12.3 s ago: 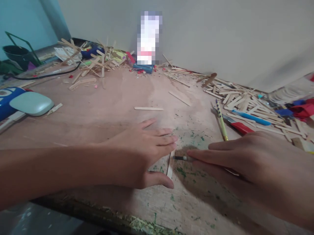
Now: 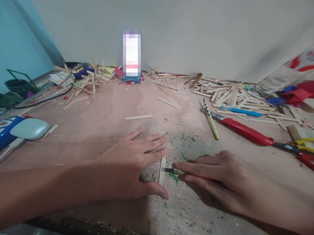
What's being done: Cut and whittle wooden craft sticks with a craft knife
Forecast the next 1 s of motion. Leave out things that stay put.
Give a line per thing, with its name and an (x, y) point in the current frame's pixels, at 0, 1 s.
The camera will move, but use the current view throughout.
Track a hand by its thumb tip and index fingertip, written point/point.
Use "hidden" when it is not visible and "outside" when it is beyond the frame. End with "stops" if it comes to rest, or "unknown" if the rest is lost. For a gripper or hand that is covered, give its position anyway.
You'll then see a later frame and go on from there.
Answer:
wooden craft stick: (162, 172) (162, 164)
left hand: (171, 204)/(168, 151) (157, 173)/(149, 173)
right hand: (185, 174)/(176, 178) (186, 169)/(172, 165)

